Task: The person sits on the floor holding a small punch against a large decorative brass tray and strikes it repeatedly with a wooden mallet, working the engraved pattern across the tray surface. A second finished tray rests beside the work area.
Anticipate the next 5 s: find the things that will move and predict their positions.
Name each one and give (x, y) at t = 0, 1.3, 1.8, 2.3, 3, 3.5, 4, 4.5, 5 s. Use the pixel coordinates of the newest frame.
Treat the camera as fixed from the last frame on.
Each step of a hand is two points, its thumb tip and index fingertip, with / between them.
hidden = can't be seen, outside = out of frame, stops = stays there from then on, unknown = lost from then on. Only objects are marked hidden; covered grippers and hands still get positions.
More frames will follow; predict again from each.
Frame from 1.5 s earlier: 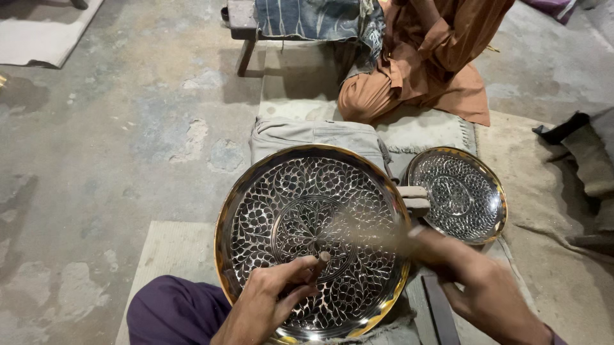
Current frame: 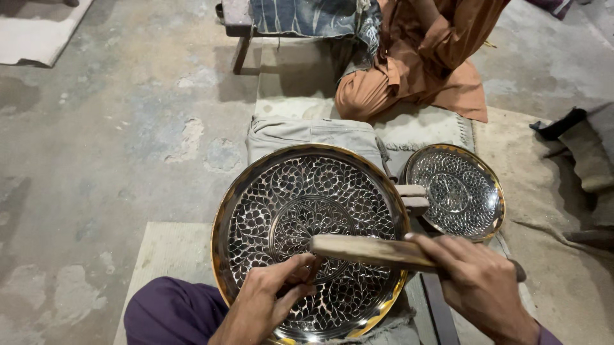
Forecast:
wooden mallet stick: (403, 255) (448, 214) (440, 239) (405, 253) (434, 221) (412, 251) (411, 263) (429, 245) (421, 246)
left hand: (307, 288)/(314, 253) (309, 288)/(315, 257) (310, 292)/(315, 258) (310, 287)/(317, 256) (308, 292)/(313, 259) (310, 291)/(318, 262) (308, 290)/(317, 264) (314, 296)/(320, 266) (313, 292)/(318, 261)
right hand: (431, 261)/(417, 234) (430, 266)/(434, 228) (443, 265)/(447, 232) (439, 268)/(424, 235) (425, 266)/(429, 237) (443, 270)/(432, 235) (445, 278)/(431, 242) (441, 285)/(443, 236) (434, 291)/(432, 240)

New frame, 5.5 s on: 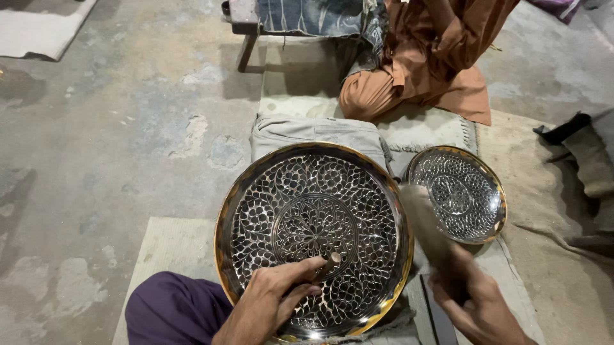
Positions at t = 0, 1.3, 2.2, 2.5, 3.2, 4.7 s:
small metal punch: (329, 265) (317, 265) (326, 259) (325, 259) stops
wooden mallet stick: (436, 244) (399, 265) (435, 245) (428, 257) (478, 261) (405, 253)
left hand: (314, 288)/(325, 255) (311, 281)/(322, 254) (310, 282)/(323, 253) (310, 282)/(321, 251) (310, 275)/(317, 245) (312, 274)/(324, 245)
right hand: (433, 283)/(438, 236) (430, 276)/(417, 244) (433, 276)/(441, 234) (429, 289)/(428, 246) (405, 314)/(413, 286) (432, 272)/(416, 236)

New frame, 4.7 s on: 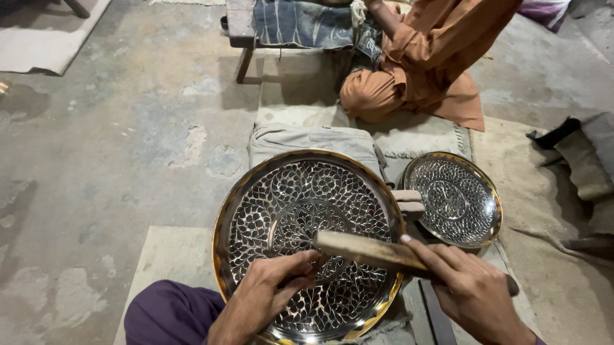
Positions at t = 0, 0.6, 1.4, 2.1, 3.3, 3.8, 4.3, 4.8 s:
small metal punch: (319, 262) (318, 262) (320, 259) (322, 259) (273, 257) (311, 280) (332, 286) (335, 288)
wooden mallet stick: (403, 258) (402, 258) (404, 249) (414, 249) (391, 243) (443, 248) (430, 250) (404, 278)
left hand: (310, 280)/(322, 251) (310, 281)/(319, 249) (310, 283)/(318, 254) (309, 280)/(318, 250) (276, 263)/(273, 249) (314, 307)/(313, 270) (325, 315)/(331, 283) (328, 316)/(335, 286)
right hand: (430, 277)/(413, 240) (430, 271)/(410, 235) (433, 284)/(420, 233) (437, 272)/(433, 232) (389, 284)/(397, 255) (407, 305)/(418, 262) (418, 302)/(422, 264) (437, 314)/(418, 257)

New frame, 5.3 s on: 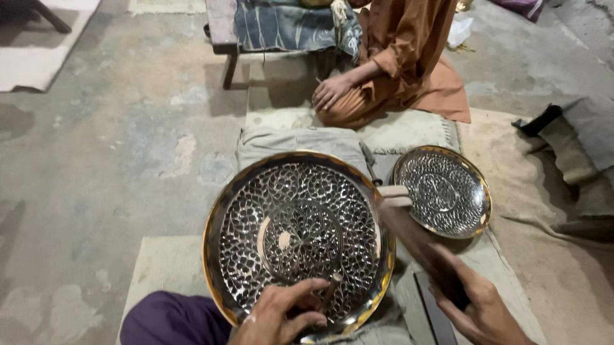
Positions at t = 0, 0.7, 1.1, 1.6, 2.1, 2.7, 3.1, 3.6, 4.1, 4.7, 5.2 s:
wooden mallet stick: (427, 254) (416, 287) (431, 266) (421, 287) (412, 278) (419, 276) (431, 265) (430, 274) (415, 290) (417, 284) (413, 280)
right hand: (445, 303)/(431, 253) (444, 312)/(417, 266) (442, 298)/(444, 252) (449, 305)/(419, 263) (435, 309)/(423, 261) (440, 308)/(435, 262) (447, 308)/(445, 259) (449, 308)/(446, 265) (452, 315)/(434, 276) (449, 321)/(431, 266) (448, 312)/(436, 270)

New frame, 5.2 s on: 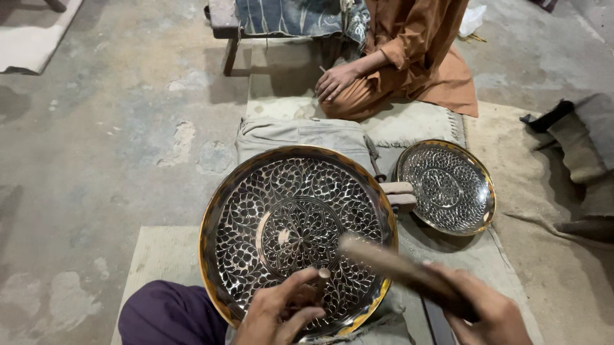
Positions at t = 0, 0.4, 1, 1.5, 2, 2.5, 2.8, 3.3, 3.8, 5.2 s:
small metal punch: (321, 284) (330, 286) (329, 286) (330, 286) (331, 286) (331, 289) (332, 290) (332, 290) stops
wooden mallet stick: (413, 276) (476, 260) (419, 241) (417, 250) (412, 260) (419, 273) (422, 272) (418, 277) (417, 259) (415, 284)
left hand: (319, 312)/(318, 273) (328, 316)/(328, 282) (326, 316)/(327, 284) stops
right hand: (446, 308)/(436, 267) (417, 315)/(423, 280) (441, 284)/(436, 235) (447, 290)/(436, 240) (441, 289)/(431, 238) (440, 290)/(420, 251) (444, 293)/(427, 249) (444, 298)/(417, 255) (449, 302)/(432, 253) (455, 312)/(421, 265)

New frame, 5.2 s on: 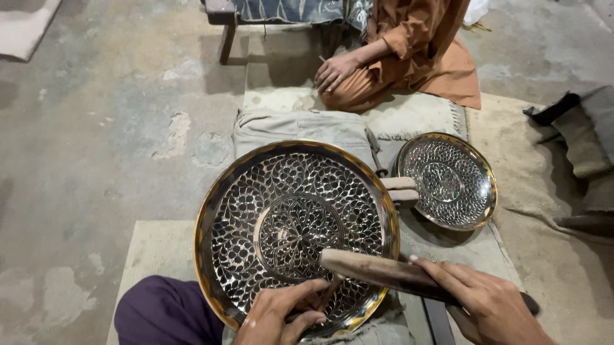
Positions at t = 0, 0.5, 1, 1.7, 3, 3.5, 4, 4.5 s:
small metal punch: (330, 290) (332, 290) (334, 290) (331, 289) (329, 290) (330, 291) (328, 297) (294, 272)
wooden mallet stick: (414, 279) (409, 279) (442, 280) (418, 283) (414, 283) (417, 274) (407, 292) (506, 273)
left hand: (321, 316)/(324, 282) (322, 315)/(325, 282) (322, 315)/(326, 283) (319, 317)/(323, 283) (318, 320)/(321, 285) (316, 317)/(321, 284) (314, 318)/(319, 287) (293, 296)/(296, 260)
right hand: (454, 307)/(421, 260) (444, 316)/(424, 268) (448, 310)/(442, 264) (442, 304)/(426, 261) (447, 313)/(418, 262) (448, 318)/(431, 266) (443, 322)/(417, 273) (452, 301)/(474, 269)

